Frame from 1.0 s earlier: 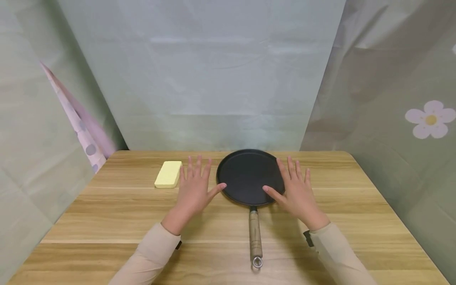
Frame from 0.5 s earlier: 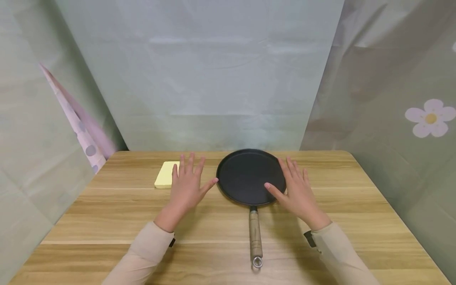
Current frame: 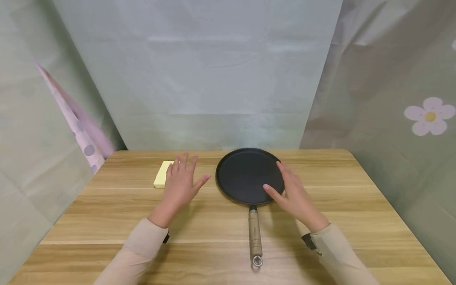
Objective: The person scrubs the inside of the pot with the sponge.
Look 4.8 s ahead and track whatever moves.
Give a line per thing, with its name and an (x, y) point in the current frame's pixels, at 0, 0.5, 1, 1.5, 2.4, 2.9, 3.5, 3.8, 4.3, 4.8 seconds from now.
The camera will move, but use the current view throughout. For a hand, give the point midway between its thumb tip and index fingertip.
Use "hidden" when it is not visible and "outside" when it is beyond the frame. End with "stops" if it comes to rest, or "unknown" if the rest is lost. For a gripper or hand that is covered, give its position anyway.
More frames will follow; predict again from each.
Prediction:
yellow rectangular sponge: (165, 174) (165, 174) (165, 174) (165, 174) (165, 174) (169, 172) (169, 172) (169, 172) (174, 168) (185, 165)
left hand: (195, 166) (184, 162) (175, 160) (168, 161) (164, 168) (166, 170) (167, 172) (167, 171) (171, 168) (182, 166)
right hand: (264, 174) (262, 180) (259, 189) (256, 199) (250, 215) (247, 220) (246, 225) stops

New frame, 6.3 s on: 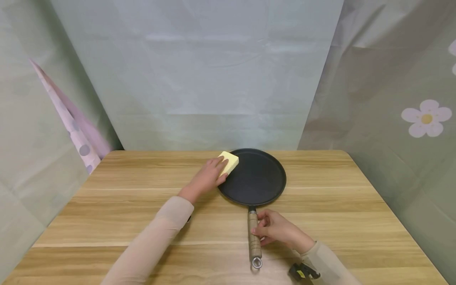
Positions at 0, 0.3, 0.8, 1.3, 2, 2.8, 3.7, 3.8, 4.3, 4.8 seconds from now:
yellow rectangular sponge: (225, 165) (231, 167) (236, 172) (237, 174) (241, 181) (248, 185) (256, 189) (258, 188) (262, 189) (265, 188)
left hand: (220, 167) (226, 170) (230, 175) (231, 178) (235, 186) (240, 190) (249, 194) (250, 194) (255, 195) (259, 193)

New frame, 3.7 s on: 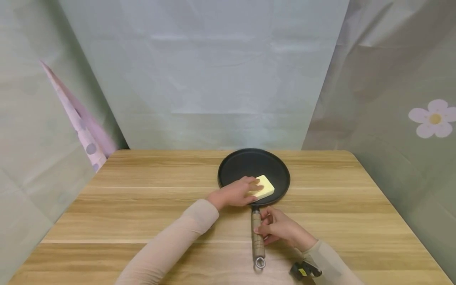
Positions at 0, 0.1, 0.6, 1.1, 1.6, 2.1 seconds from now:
yellow rectangular sponge: (259, 188) (261, 188) (265, 189) (269, 188) (271, 185) (273, 181)
left hand: (252, 193) (254, 194) (259, 194) (263, 193) (266, 190) (268, 185)

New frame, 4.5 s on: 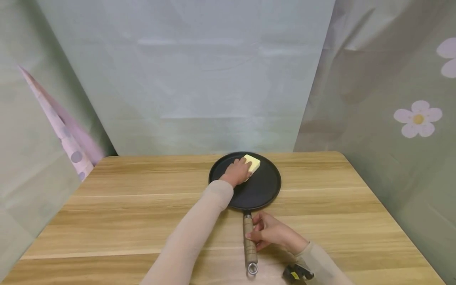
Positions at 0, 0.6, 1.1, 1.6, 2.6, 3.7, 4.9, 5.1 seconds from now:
yellow rectangular sponge: (248, 167) (237, 165) (231, 166) (229, 168) (234, 177) (247, 180) (191, 168) (185, 171)
left hand: (244, 168) (234, 166) (227, 167) (224, 170) (230, 180) (242, 183) (187, 168) (180, 170)

